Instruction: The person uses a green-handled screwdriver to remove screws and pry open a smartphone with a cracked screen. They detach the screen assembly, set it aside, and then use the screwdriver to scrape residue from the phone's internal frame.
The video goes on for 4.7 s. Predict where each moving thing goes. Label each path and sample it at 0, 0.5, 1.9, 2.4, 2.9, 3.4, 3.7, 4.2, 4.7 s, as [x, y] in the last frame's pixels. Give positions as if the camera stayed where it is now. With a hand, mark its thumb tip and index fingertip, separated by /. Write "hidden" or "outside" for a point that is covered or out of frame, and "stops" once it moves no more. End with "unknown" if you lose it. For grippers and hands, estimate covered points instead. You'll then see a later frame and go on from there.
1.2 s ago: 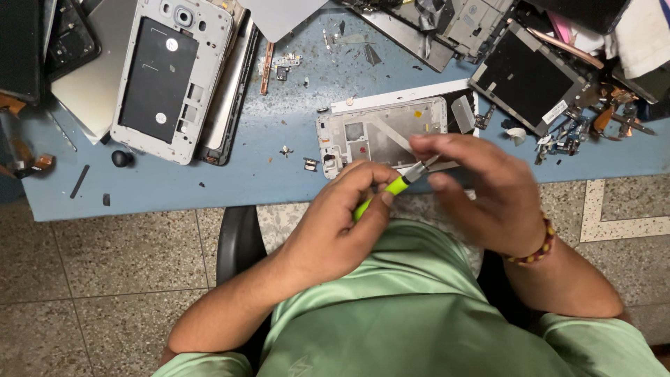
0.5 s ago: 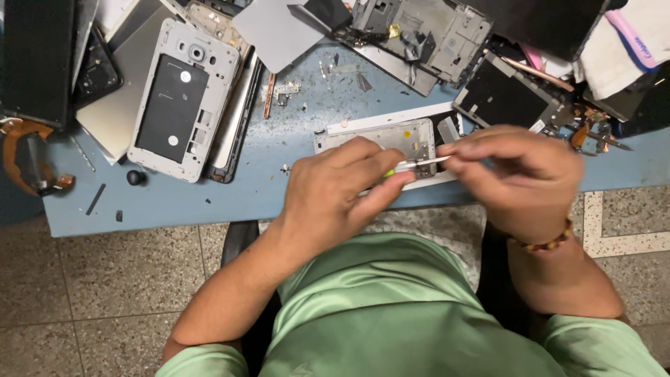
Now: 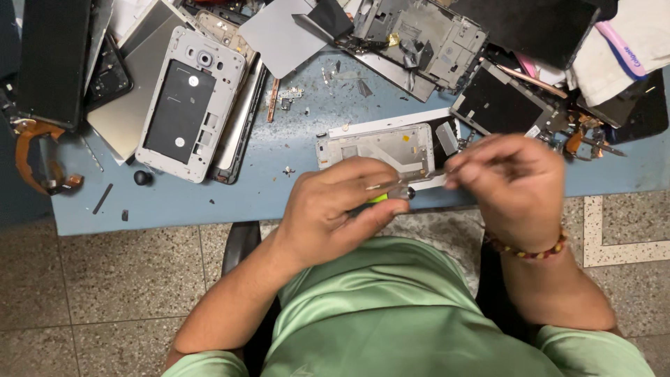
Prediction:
green-handled screwdriver: [379, 197] [380, 204] [371, 200] [370, 203] [381, 200] [394, 206] [389, 202] [391, 195] [449, 179]
long metal screwdriver bit: [421, 178] [497, 163] [467, 182] [457, 189] [466, 188] [436, 199] hidden hidden hidden
left hand: [399, 210]/[396, 188] [403, 215]/[404, 192] [404, 208]/[402, 196] [405, 212]/[406, 193] [406, 211]/[408, 195] [415, 219]/[420, 200] [413, 217]/[415, 194] [404, 213]/[411, 171] [430, 234]/[413, 180]
right hand: [472, 169]/[476, 157] [461, 183]/[453, 172] [476, 188]/[476, 174] [473, 197]/[473, 183] [477, 193]/[481, 177] [439, 210]/[442, 194] [444, 201]/[446, 187] [452, 178]/[456, 166] [472, 175]/[470, 162]

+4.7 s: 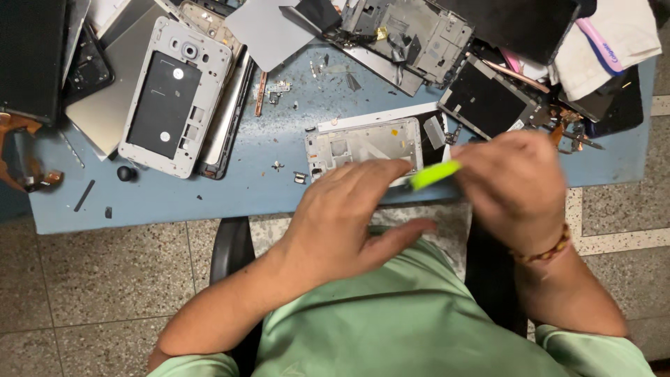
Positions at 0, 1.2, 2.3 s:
green-handled screwdriver: [438, 173] [485, 96] [475, 105]
left hand: [419, 227]/[402, 174] [408, 205]/[401, 156] [410, 205]/[400, 155]
right hand: [460, 168]/[457, 156] [453, 113]/[470, 90] [457, 126]/[471, 98]

